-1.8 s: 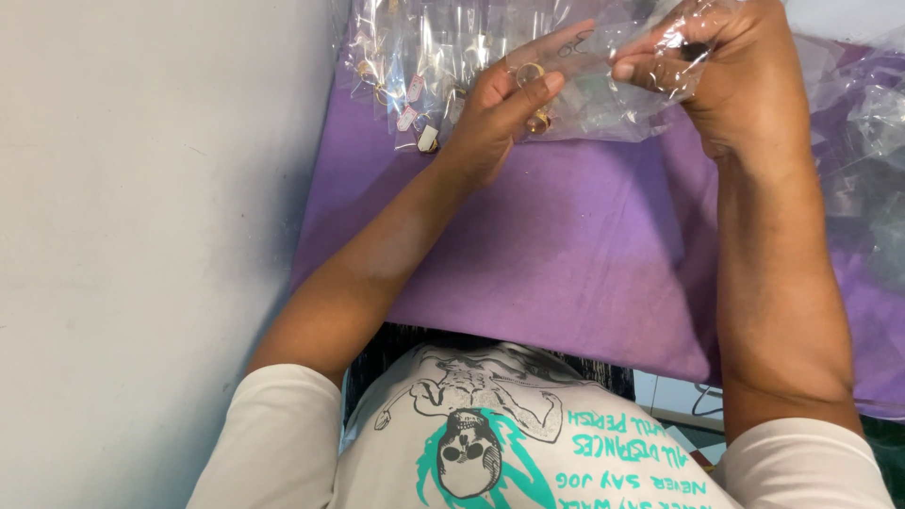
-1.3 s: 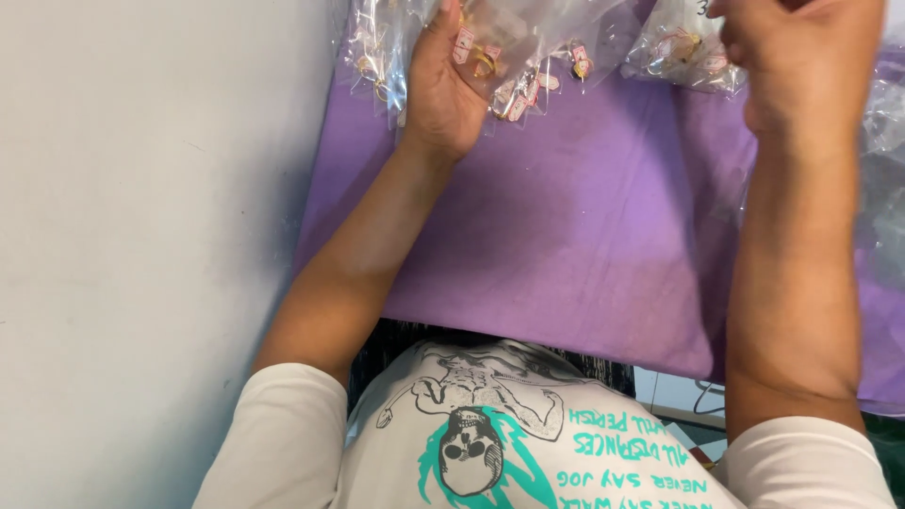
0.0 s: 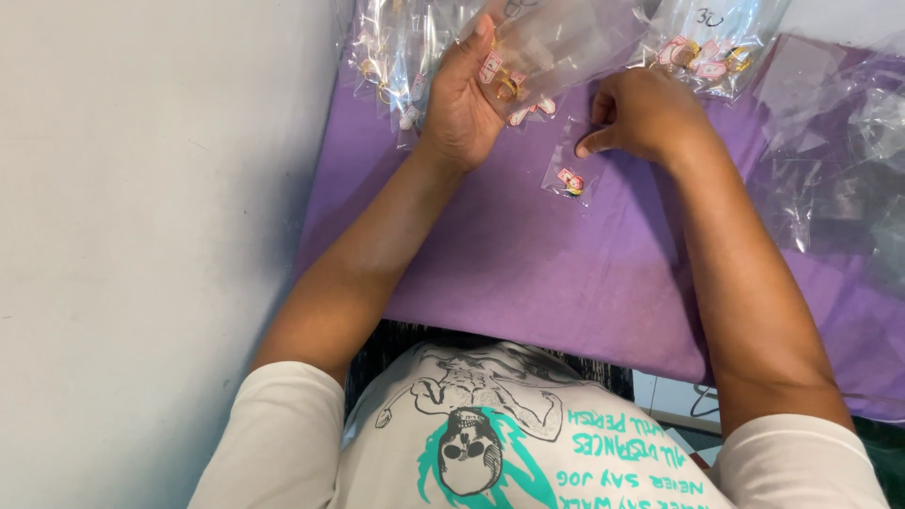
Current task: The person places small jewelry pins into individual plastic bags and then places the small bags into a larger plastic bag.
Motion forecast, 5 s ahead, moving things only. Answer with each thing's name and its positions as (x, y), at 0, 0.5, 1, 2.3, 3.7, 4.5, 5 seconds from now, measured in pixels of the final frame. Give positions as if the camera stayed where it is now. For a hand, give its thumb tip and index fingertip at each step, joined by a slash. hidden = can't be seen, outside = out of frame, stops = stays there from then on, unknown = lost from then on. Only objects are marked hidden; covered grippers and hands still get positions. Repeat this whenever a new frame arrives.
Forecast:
large clear plastic bag: (552, 45) (573, 58) (597, 67) (598, 70) (614, 97) (607, 87) (607, 94)
small clear bag with tagged gold jewelry: (573, 163) (636, 101) (794, 23) (689, 29) (611, 58) (586, 54) (580, 61)
left hand: (486, 22)/(519, 11) (500, 25)/outside (536, 48)/(564, 9) (534, 49)/(574, 14) (569, 72)/(597, 44) (559, 58)/(575, 50) (566, 69)/(595, 40)
right hand: (583, 156)/(605, 126) (657, 87)/(644, 77) (903, 152)/(853, 29) (686, 41)/(749, 37) (652, 88)/(626, 34) (641, 45)/(674, 35) (651, 61)/(651, 47)

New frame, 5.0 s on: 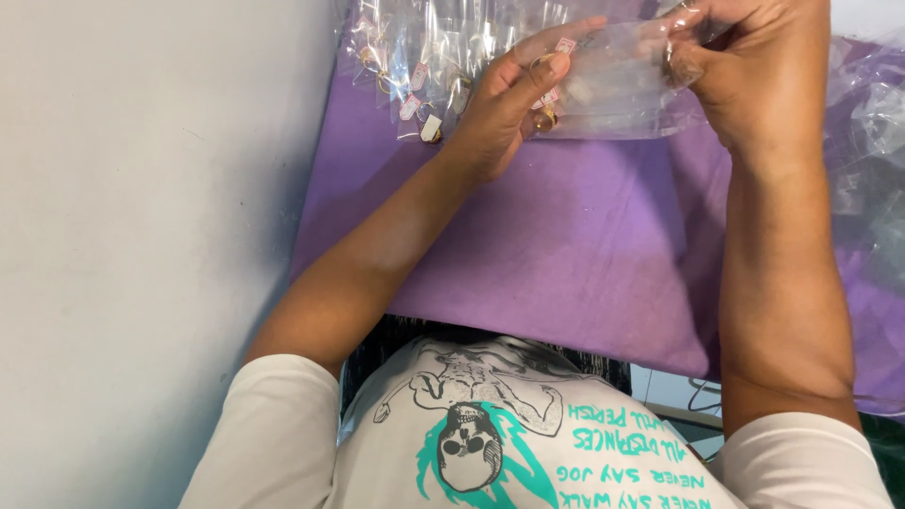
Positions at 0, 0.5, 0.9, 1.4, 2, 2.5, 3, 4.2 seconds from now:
large clear plastic bag: (611, 85) (594, 57) (544, 29) (565, 26) (602, 45) (590, 40) (605, 53) (615, 56)
small clear bag with tagged gold jewelry: hidden hidden (554, 82) (670, 37) (716, 14) outside outside outside
left hand: (571, 58)/(601, 28) (534, 32)/(540, 28) outside (494, 3)/outside (533, 24)/outside (519, 26)/outside (539, 41)/outside (544, 46)/(579, 5)
right hand: (656, 51)/(657, 36) outside/(705, 7) (603, 63)/(600, 47) (685, 25)/(685, 7) outside outside outside outside

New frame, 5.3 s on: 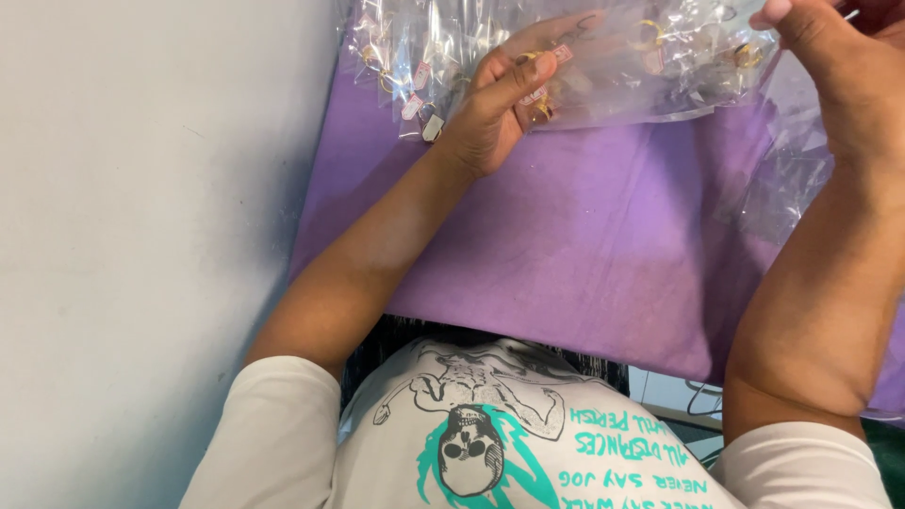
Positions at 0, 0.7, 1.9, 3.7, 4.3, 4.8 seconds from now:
large clear plastic bag: (622, 73) (624, 76) (556, 33) (571, 47) (604, 56) (603, 66)
small clear bag with tagged gold jewelry: (679, 35) (609, 59) hidden hidden hidden hidden
small clear bag with tagged gold jewelry: hidden hidden (543, 96) hidden (712, 13) (639, 43)
left hand: (557, 59)/(590, 28) (563, 65)/(605, 23) (487, 8)/outside (522, 22)/(522, 17) (553, 41)/(559, 15) (562, 47)/(572, 20)
right hand: (764, 10)/(781, 14) (673, 36)/(694, 42) (603, 88)/(599, 89) unknown

